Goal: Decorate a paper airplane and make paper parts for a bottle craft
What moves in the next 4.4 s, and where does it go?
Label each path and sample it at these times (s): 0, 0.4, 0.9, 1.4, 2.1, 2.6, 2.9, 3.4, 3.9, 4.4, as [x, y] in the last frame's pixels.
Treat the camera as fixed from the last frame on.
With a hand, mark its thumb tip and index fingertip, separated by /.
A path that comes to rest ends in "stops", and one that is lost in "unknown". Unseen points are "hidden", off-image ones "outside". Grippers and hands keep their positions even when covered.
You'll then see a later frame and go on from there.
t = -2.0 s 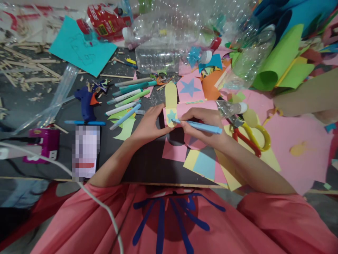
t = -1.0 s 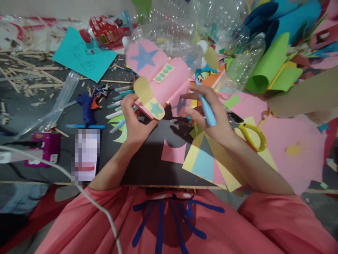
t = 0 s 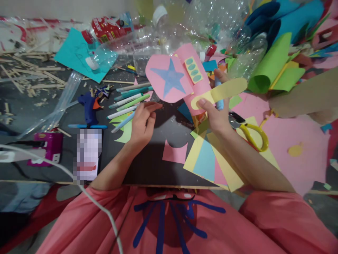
pink and yellow bottle airplane with blue stars: [187, 74] [166, 120] [165, 119] [165, 118] stops
light blue marker: [219, 97] [204, 109] [208, 104] [214, 101] [213, 118] [209, 120] [211, 119] [215, 118] [220, 117] [219, 118]
left hand: [154, 114]/[162, 108] [127, 111]/[135, 106] [158, 117]/[161, 112] [164, 120]/[168, 113] [162, 118]/[162, 111] stops
right hand: [199, 100]/[197, 82] [187, 127]/[179, 104] [189, 110]/[187, 92] [200, 96]/[196, 89] [183, 117]/[188, 122] [182, 117]/[186, 121] [184, 117]/[189, 122] [188, 114]/[195, 122] [192, 112]/[201, 121] [189, 114]/[198, 123]

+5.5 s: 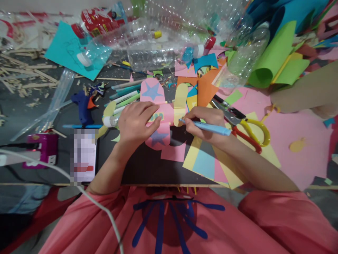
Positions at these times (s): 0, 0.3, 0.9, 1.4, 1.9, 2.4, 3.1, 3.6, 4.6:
light blue marker: [207, 127] [203, 130] [213, 115] [210, 117] [208, 122] [203, 126] [213, 115] [212, 116] [216, 123]
right hand: [185, 119]/[187, 129] [182, 121]/[184, 131] [183, 112]/[187, 115] [182, 113]/[188, 119] [180, 119]/[187, 125] [180, 124]/[186, 131] [186, 110]/[189, 116] [183, 113]/[193, 121] [186, 119]/[193, 128]

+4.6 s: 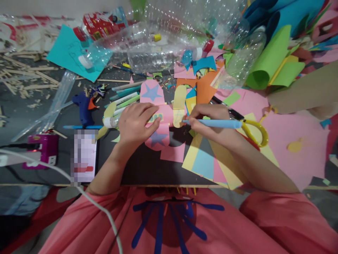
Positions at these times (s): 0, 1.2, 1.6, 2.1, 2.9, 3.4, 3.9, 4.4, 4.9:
light blue marker: [214, 123] [209, 124] [214, 114] [210, 116] [210, 115] [211, 116] [211, 115] [207, 119] [207, 119]
right hand: [185, 120]/[192, 128] [186, 122]/[192, 130] [187, 111]/[190, 117] [182, 114]/[186, 119] [184, 113]/[188, 119] [183, 115]/[188, 120] [183, 114]/[188, 120] [180, 118]/[183, 123] [180, 118]/[182, 122]

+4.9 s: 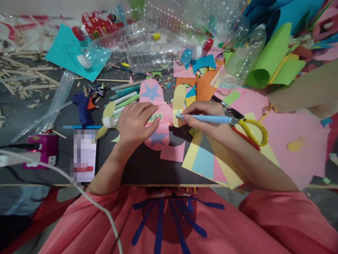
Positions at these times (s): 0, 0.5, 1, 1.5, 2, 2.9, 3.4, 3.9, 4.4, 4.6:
light blue marker: [207, 119] [210, 117] [212, 115] [213, 115] [214, 114] [213, 115] [215, 115] [206, 125] stops
right hand: [180, 117]/[182, 122] [181, 115]/[186, 120] [184, 114]/[190, 121] [185, 113]/[190, 120] [185, 113]/[192, 120] [185, 114]/[190, 120] [186, 113]/[192, 120] [182, 120]/[184, 126] stops

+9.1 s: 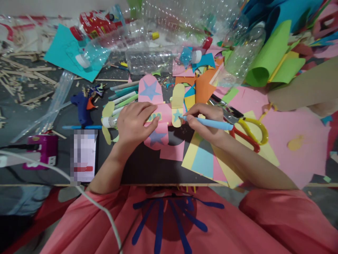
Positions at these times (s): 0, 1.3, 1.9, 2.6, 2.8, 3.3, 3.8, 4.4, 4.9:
light blue marker: [209, 123] [210, 122] [209, 123] [210, 122] [210, 123] [211, 122] [210, 122] [215, 120] [222, 118]
right hand: [186, 116]/[187, 124] [186, 115]/[187, 125] [187, 117]/[187, 126] [186, 116]/[187, 125] [187, 116]/[187, 125] [188, 115]/[187, 124] [187, 116]/[188, 125] [190, 113]/[187, 121] [211, 110]/[196, 104]

